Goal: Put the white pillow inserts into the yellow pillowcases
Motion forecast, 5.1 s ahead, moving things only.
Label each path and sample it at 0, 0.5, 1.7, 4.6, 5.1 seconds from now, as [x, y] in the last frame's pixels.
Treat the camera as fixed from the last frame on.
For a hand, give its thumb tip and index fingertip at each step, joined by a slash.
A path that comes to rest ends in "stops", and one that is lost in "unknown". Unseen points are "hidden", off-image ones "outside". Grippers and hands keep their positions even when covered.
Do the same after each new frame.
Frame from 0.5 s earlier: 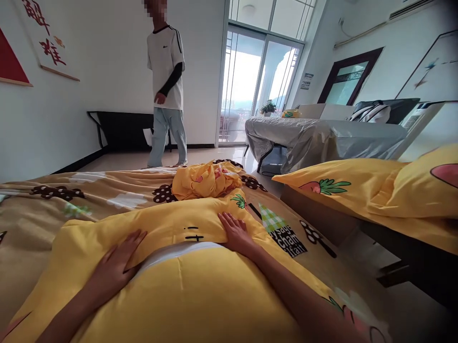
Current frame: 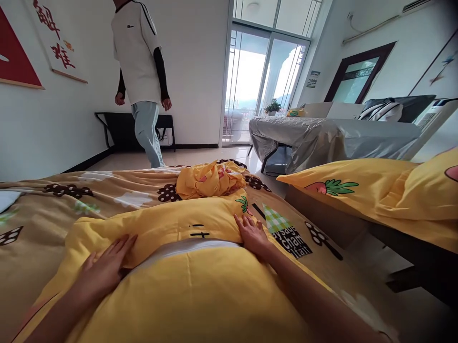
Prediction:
yellow zippered pillowcase: [182, 276] [174, 280] [150, 291] [141, 312] [141, 298]
white pillow insert: [182, 248] [171, 247] [144, 258] [180, 250] hidden
right hand: [248, 239]/[237, 214] [218, 242]/[211, 238] [162, 275]/[166, 260] [84, 280]/[93, 278] [154, 252]/[156, 260]

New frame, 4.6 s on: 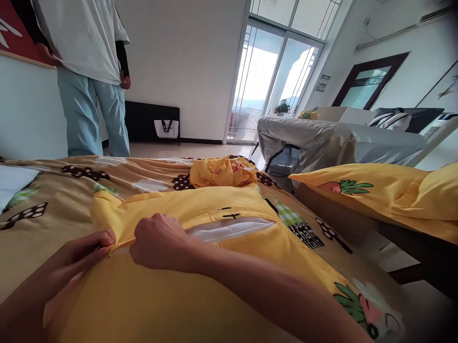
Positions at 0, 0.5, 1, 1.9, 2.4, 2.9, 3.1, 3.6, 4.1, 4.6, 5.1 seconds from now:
yellow zippered pillowcase: [190, 281] [188, 268] [197, 261] [200, 270] [199, 273] [196, 266] [197, 271] [194, 266] [191, 263] [199, 267] [193, 265]
right hand: [138, 248]/[142, 249] [199, 229]/[200, 237] [228, 222]/[226, 224] [254, 216]/[255, 219] [262, 223]/[258, 228] [266, 218]/[264, 221] [275, 220]/[273, 223] [278, 226]/[276, 230] [284, 230]/[279, 235] [304, 243]/[305, 254] [291, 232]/[292, 238]

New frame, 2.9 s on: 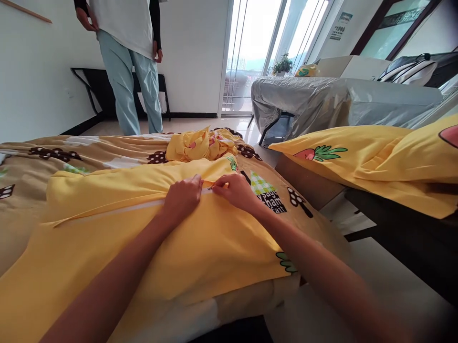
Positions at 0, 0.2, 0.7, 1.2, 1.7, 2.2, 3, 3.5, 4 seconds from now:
yellow zippered pillowcase: [150, 233] [152, 237] [148, 233] [145, 231] [150, 234] [147, 233] [150, 231] [170, 233] [153, 230]
left hand: [201, 182]/[197, 188] [201, 184]/[197, 190] [219, 188]/[220, 186] [225, 187]/[224, 189] [232, 198]/[227, 203] [231, 201]/[230, 203] [227, 198]/[229, 199] unknown
right hand: [215, 188]/[213, 191] [226, 189]/[224, 192] [228, 195]/[228, 199] [231, 198]/[228, 203] [246, 209]/[246, 218] [242, 199]/[243, 205] [244, 194]/[245, 197] [261, 182]/[257, 189] [245, 180]/[245, 183]

